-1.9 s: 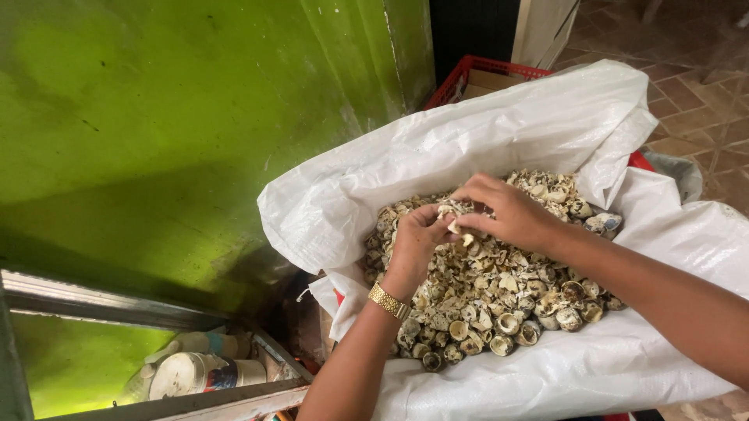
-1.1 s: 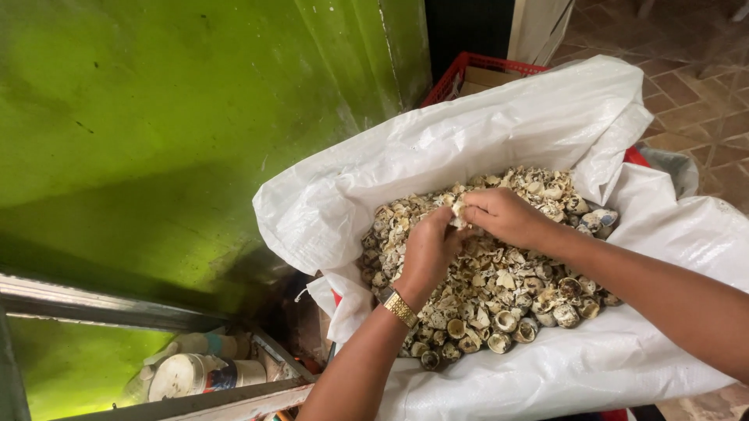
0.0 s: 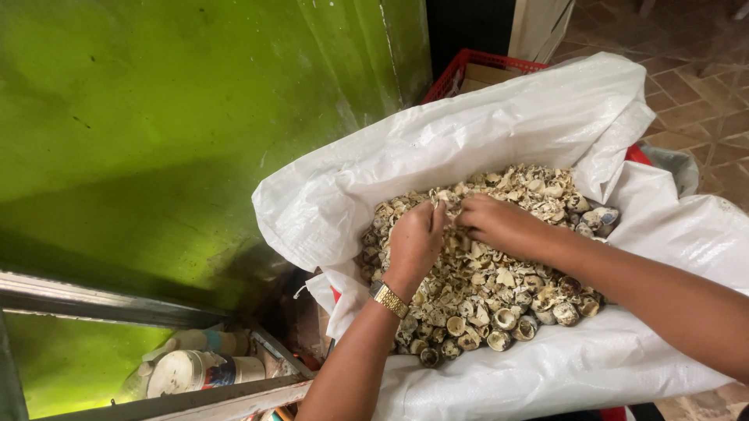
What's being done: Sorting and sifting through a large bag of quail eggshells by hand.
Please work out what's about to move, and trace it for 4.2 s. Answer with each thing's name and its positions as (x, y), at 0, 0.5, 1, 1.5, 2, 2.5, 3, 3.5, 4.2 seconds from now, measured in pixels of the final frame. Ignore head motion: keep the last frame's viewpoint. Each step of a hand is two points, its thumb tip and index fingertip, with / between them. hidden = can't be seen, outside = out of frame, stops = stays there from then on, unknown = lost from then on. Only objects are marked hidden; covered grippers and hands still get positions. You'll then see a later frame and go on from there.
broken quail eggshells: (454, 220) (466, 228) (460, 215) (470, 215) (476, 219) (470, 222) (467, 219) (464, 236) (468, 222)
left hand: (442, 208)/(440, 233) (458, 245)/(452, 235) (450, 223)/(452, 226) (464, 234)/(453, 197) (460, 238)/(452, 236) (464, 247)/(454, 233) (455, 240)/(446, 219) (454, 259)/(449, 223) (453, 241)/(449, 212)
right hand: (469, 235)/(462, 232) (477, 239)/(470, 224) (481, 217)/(464, 209) (501, 212)/(469, 180) (513, 218)/(520, 214) (494, 229)/(490, 231) (477, 205)/(497, 225) (469, 256)/(449, 213) (483, 217)/(497, 224)

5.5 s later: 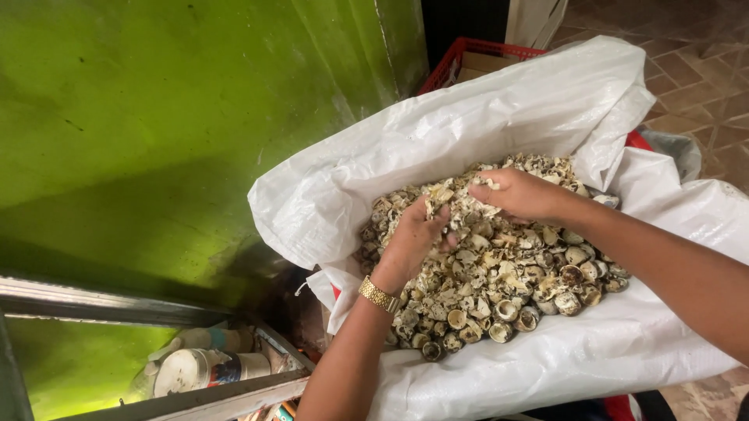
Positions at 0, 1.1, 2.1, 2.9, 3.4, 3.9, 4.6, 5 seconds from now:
broken quail eggshells: (463, 210) (460, 210) (476, 232) (485, 212) (473, 205) (481, 219) (466, 210) (469, 209)
left hand: (442, 211)/(450, 213) (424, 195)/(439, 194) (476, 263)/(458, 239) (505, 229)/(472, 197) (469, 210)/(458, 201) (486, 224)/(470, 212) (446, 204)/(458, 207) (444, 205)/(452, 209)
right hand: (476, 191)/(479, 182) (485, 176)/(473, 184) (493, 239)/(470, 224) (479, 165)/(454, 192) (479, 231)/(452, 192) (465, 200)/(454, 198) (476, 201)/(469, 207) (479, 214)/(465, 199)

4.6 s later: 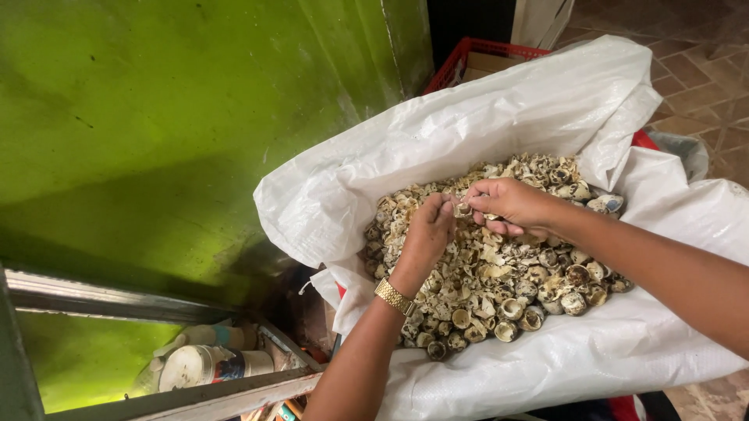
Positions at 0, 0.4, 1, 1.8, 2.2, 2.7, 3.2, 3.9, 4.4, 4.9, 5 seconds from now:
left hand: (445, 204)/(457, 207) (443, 205)/(451, 209) (473, 214)/(455, 217) (432, 200)/(450, 215) (441, 217)/(463, 211) (438, 199)/(455, 202) (440, 206)/(455, 215) (444, 205)/(457, 206) (448, 208)/(460, 224) (457, 212)/(465, 232) (455, 208)/(459, 217)
right hand: (475, 201)/(468, 207) (478, 214)/(464, 199) (472, 216)/(462, 220) (477, 204)/(460, 206) (480, 190)/(472, 201) (480, 198)/(463, 197) (479, 193)/(465, 202) (484, 188)/(475, 198) (489, 188)/(474, 195) (483, 183)/(485, 204) (485, 197)/(473, 199)

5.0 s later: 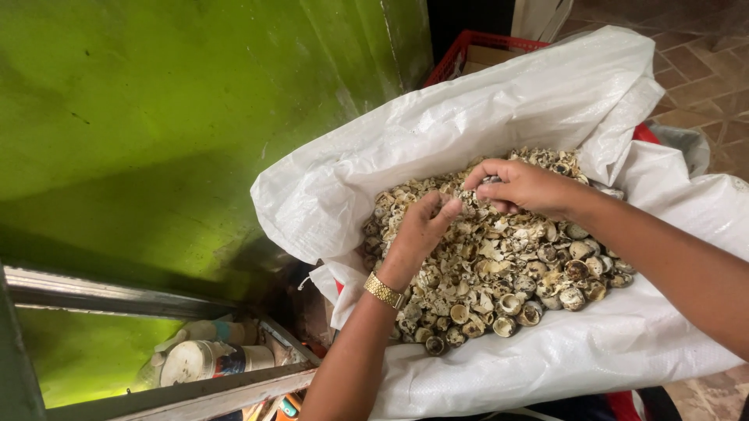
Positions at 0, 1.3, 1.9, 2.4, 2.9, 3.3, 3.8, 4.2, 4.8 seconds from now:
broken quail eggshells: (472, 200) (465, 206) (463, 207) (460, 212) (465, 244) (462, 240) (469, 223) (470, 223) (468, 206)
left hand: (455, 201)/(458, 210) (447, 203)/(451, 206) (436, 195)/(445, 216) (443, 190)/(447, 223) (469, 280)/(453, 253) (460, 259)/(454, 245) (453, 249)/(455, 244) (455, 234)/(456, 229) (444, 220)/(450, 207)
right hand: (485, 190)/(473, 192) (482, 181)/(480, 197) (486, 208)/(468, 207) (483, 212)/(489, 226) (487, 270)/(459, 253) (479, 269)/(471, 256) (495, 222)/(481, 222) (488, 209)/(484, 217) (505, 200)/(476, 192)

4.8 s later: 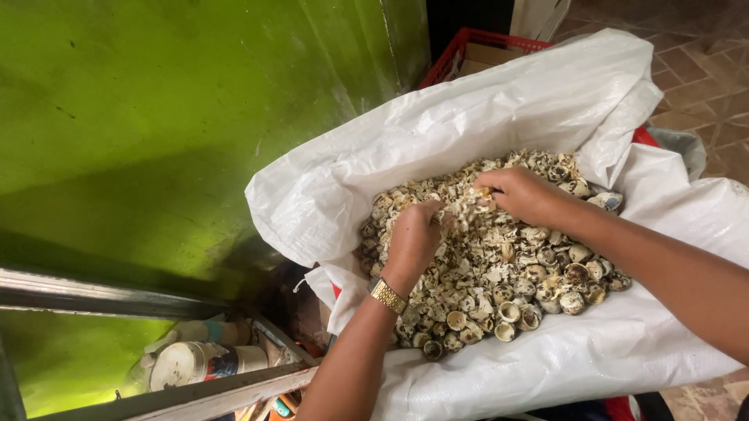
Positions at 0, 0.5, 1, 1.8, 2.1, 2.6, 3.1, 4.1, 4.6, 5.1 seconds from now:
broken quail eggshells: (466, 207) (475, 201) (478, 202) (475, 208) (475, 210) (463, 215) (473, 206) (475, 215) (472, 217) (456, 220)
left hand: (442, 220)/(448, 208) (441, 212)/(432, 199) (455, 209)/(441, 226) (446, 218)/(446, 214) (472, 233)/(456, 211) (454, 223)/(452, 222) (455, 211)/(450, 207) (468, 224)/(463, 217) (470, 219)/(466, 205) (452, 216)/(447, 221)
right hand: (503, 201)/(474, 193) (485, 188)/(477, 187) (496, 186)/(487, 175) (509, 196)/(483, 191) (497, 206)/(502, 204) (485, 221)/(462, 214) (494, 201)/(478, 190) (484, 228)/(469, 217) (477, 217)/(469, 214) (472, 251)/(461, 238)

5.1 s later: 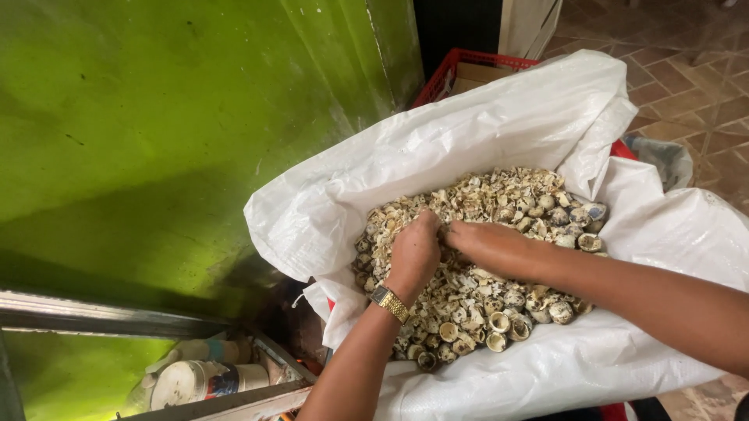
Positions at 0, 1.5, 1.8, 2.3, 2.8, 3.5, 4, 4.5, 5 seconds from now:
broken quail eggshells: (446, 234) (462, 229) (466, 220) (462, 223) (453, 221) (447, 224) (455, 225) (456, 225) (461, 223)
left hand: (443, 230)/(438, 234) (484, 249)/(458, 215) (477, 233)/(458, 201) (466, 226)/(460, 202) (443, 211)/(441, 216) (433, 212)/(448, 223) (452, 228)/(456, 228) (443, 224)/(454, 232) (454, 226)/(458, 233)
right hand: (462, 264)/(451, 251) (453, 211)/(461, 236) (454, 191)/(451, 212) (455, 215)/(463, 230) (462, 222)/(447, 223) (445, 231)/(435, 196) (463, 223)/(444, 217) (461, 221)/(450, 215) (458, 216)/(459, 219)

